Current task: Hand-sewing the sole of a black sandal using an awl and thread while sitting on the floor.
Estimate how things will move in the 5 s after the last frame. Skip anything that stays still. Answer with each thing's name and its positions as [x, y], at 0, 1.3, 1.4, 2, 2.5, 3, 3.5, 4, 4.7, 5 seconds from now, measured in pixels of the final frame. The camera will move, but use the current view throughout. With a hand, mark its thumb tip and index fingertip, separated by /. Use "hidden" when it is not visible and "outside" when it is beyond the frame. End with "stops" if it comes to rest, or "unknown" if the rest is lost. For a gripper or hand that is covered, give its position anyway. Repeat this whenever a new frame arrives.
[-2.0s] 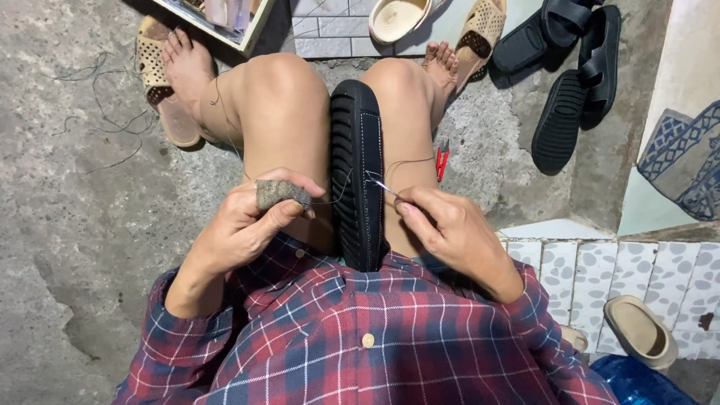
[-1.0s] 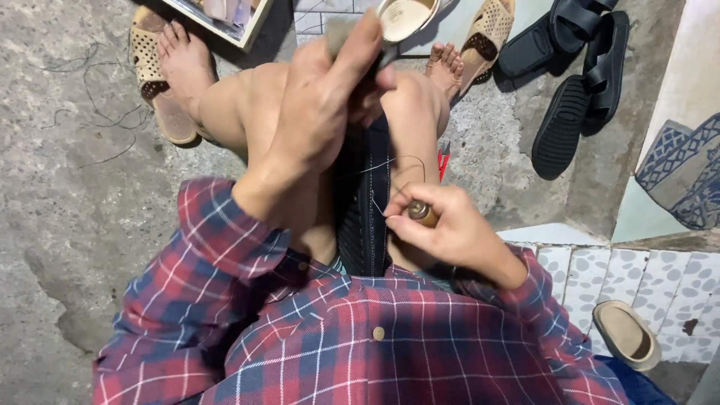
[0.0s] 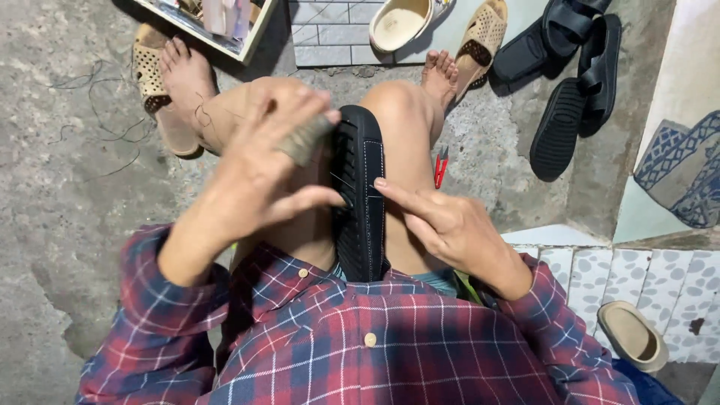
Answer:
black sandal with white stitching: [359, 192] [358, 191] [364, 197] [364, 197] [364, 197] [364, 197] [364, 197] [364, 197] [343, 202] [359, 204]
wooden-handled awl: [412, 207] [395, 190] [398, 192] [407, 217] [410, 207] [423, 242] [420, 220] [403, 234] [397, 238] [399, 248]
sewing thread: [341, 182] [341, 182] [341, 182] [345, 203] [354, 200] [381, 199] [401, 207] [392, 205] [357, 226] [368, 229]
left hand: [337, 199]/[330, 117] [362, 213]/[318, 171] [340, 210]/[333, 153] [333, 243]/[350, 223] [353, 210]/[340, 207] [301, 173]/[275, 194] [379, 218]/[350, 239] [366, 238]/[350, 226] [351, 242]/[306, 229] [369, 258]/[332, 252]
right hand: [409, 213]/[380, 186] [389, 197]/[364, 183] [390, 203]/[367, 186] [394, 231]/[374, 206] [401, 217]/[375, 200] [432, 250]/[403, 234] [420, 229]/[406, 218] [409, 241]/[399, 237] [380, 245]/[376, 213] [369, 256]/[371, 229]

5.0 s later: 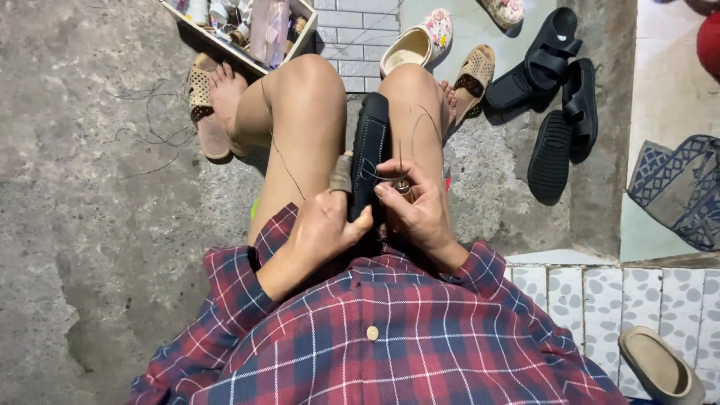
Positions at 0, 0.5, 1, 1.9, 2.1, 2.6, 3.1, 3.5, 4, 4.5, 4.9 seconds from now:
black sandal with white stitching: [368, 166] [362, 158] [364, 164] [364, 164] [364, 164] [365, 163] [368, 163] [366, 152] [365, 148] [370, 158] [364, 149]
wooden-handled awl: [402, 187] [415, 177] [405, 178] [393, 162] [407, 160] [408, 163] [417, 156] [416, 151] [412, 151] [417, 158] [404, 143]
sewing thread: [376, 171] [374, 165] [364, 162] [368, 148] [372, 156] [360, 146] stops
left hand: [376, 210]/[342, 211] [373, 206]/[331, 206] [322, 184]/[322, 190] outside/[329, 4] [312, 7]/outside [354, 183]/[322, 143] [369, 181]/[333, 148] [377, 166]/[347, 134] [360, 167]/[352, 111] [372, 176]/[337, 154] [375, 167]/[330, 147]
right hand: [376, 192]/[378, 172] [383, 170]/[386, 162] [375, 175]/[372, 169] [371, 155]/[373, 157] [386, 161]/[387, 153] [408, 172]/[378, 152] [419, 170]/[384, 145] [414, 161]/[385, 142] [400, 163]/[381, 144] [422, 162]/[385, 146] [391, 157]/[374, 139]

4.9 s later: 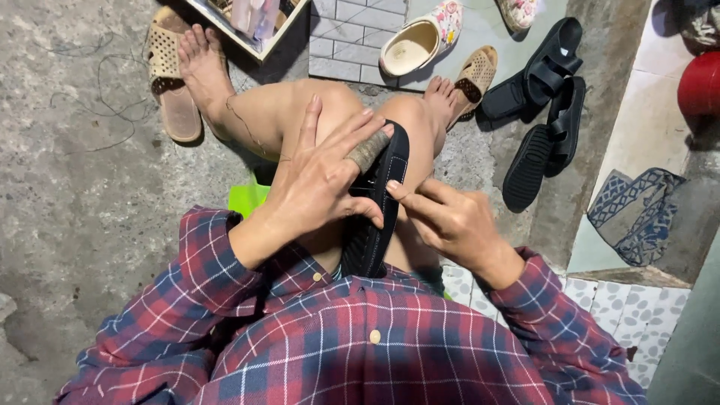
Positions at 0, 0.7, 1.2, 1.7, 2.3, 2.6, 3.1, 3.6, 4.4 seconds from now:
wooden-handled awl: [421, 197] [423, 206] [427, 206] [470, 209] [437, 219] [426, 222] [425, 226] [606, 287] [433, 193]
sewing thread: [369, 189] [375, 204] [372, 196] [394, 199] [406, 207] [399, 206] [400, 206] [402, 211] [390, 196]
left hand: [389, 224]/[340, 192] [365, 218]/[376, 214] [372, 202]/[362, 192] [336, 176]/[308, 185] [383, 207]/[378, 203] [367, 201]/[368, 191] [352, 195]/[355, 173] [336, 225]/[301, 230] [402, 29]/[406, 81]
right hand: [404, 207]/[390, 189] [411, 216]/[393, 202] [423, 218]/[398, 200] [455, 217]/[444, 189] [436, 225]/[429, 213] [425, 225]/[417, 214] [422, 229]/[410, 216] [621, 281]/[585, 259] [396, 210]/[396, 208]

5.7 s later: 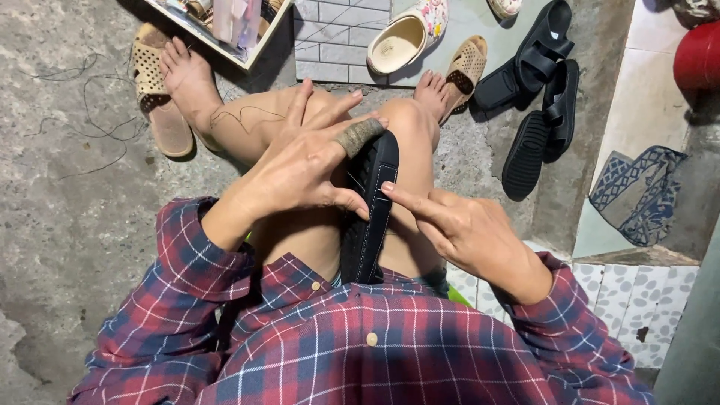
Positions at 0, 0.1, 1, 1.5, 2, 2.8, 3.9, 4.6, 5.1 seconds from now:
wooden-handled awl: [420, 204] [420, 202] [410, 197] [416, 198] [417, 197] [432, 235] [426, 224] [402, 218] [672, 310]
sewing thread: [357, 182] [357, 182] [357, 182] [363, 204] [367, 186] [389, 196] [398, 203] [382, 198] [386, 207]
left hand: [366, 221]/[378, 119] [368, 223]/[379, 120] [336, 210]/[327, 204] [350, 239]/[357, 232] [359, 196]/[342, 196] [321, 167]/[318, 170] [379, 215]/[369, 213] [364, 227]/[336, 238] [346, 220]/[318, 193]
right hand: [418, 220]/[390, 189] [418, 221]/[390, 189] [400, 210]/[383, 193] [401, 212]/[384, 194] [399, 213]/[384, 192] [440, 246]/[415, 223] [422, 233]/[412, 225] [402, 227]/[396, 220] [591, 320]/[666, 314]

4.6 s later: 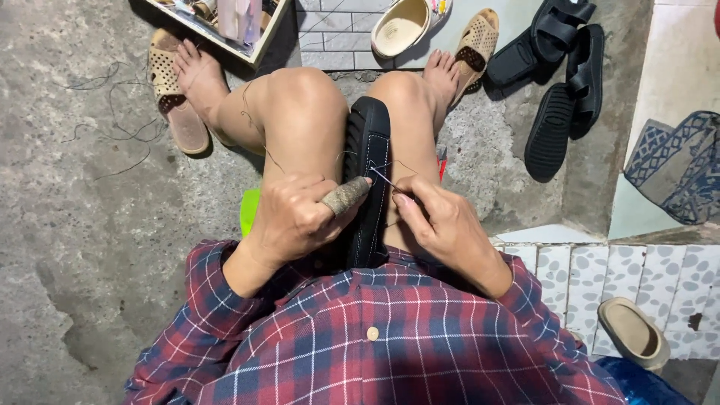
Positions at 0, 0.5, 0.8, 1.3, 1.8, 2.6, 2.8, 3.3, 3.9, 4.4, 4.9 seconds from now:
wooden-handled awl: [398, 190] [682, 256] [421, 181] [419, 175] [417, 156] [417, 169] [423, 167] [401, 150] [410, 157] [412, 160] [427, 196]
sewing thread: [375, 169] [375, 174] [372, 171] [374, 179] [379, 159] [357, 152] [357, 152] [357, 152] [354, 154] [356, 163] [380, 159]
left hand: [355, 197]/[330, 211] [340, 192]/[309, 166] [322, 199]/[324, 204] outside/[364, 41] outside [361, 191]/[359, 96] [370, 189]/[349, 110] [374, 181]/[348, 104] [341, 193]/[347, 192] [350, 165]/[337, 158] [327, 120]/[291, 136]
right hand: [399, 199]/[393, 192] [595, 278]/[671, 258] [397, 185]/[407, 145] [383, 190]/[387, 189] [389, 160]/[392, 154] [416, 182]/[384, 152] [421, 187]/[386, 152] [394, 163]/[373, 144] [396, 172]/[375, 157] [408, 175]/[378, 156] [433, 207]/[406, 184]

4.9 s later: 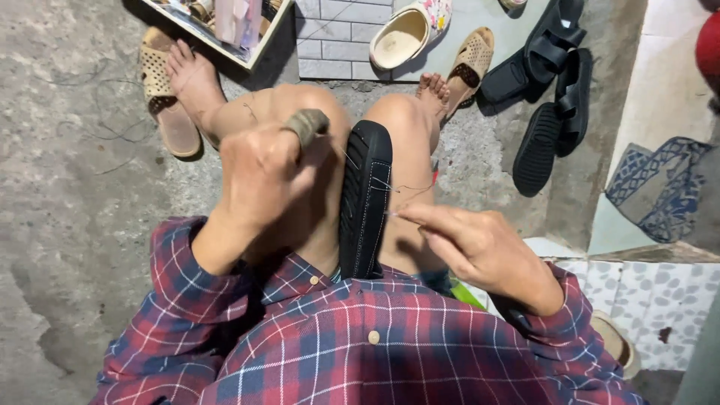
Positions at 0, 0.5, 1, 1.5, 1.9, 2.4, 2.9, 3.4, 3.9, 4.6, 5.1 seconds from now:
wooden-handled awl: [423, 223] [418, 205] [393, 208] [522, 237] [413, 213] [407, 191] [416, 199] [422, 190] [436, 182] [405, 171] [411, 176]
sewing thread: [377, 181] [387, 189] [375, 188] [377, 200] [372, 200] [377, 173] [319, 138] [243, 116] [243, 116] [243, 116] [352, 180]
left hand: [327, 142]/[290, 157] [376, 198]/[342, 209] [348, 216]/[340, 217] [318, 223]/[293, 232] [325, 121]/[350, 151] outside/[375, 13] [223, 93]/[200, 89] [357, 209]/[351, 140] [368, 208]/[328, 169] [366, 195]/[353, 131] [348, 195]/[353, 194]
right hand: [428, 233]/[403, 210] [420, 214]/[407, 201] [398, 217]/[389, 214] [487, 238]/[500, 191] [386, 211]/[384, 211] [389, 184]/[384, 183] [422, 205]/[391, 171] [425, 196]/[386, 171] [432, 192]/[384, 165] [403, 189]/[377, 166] [402, 186]/[379, 175]

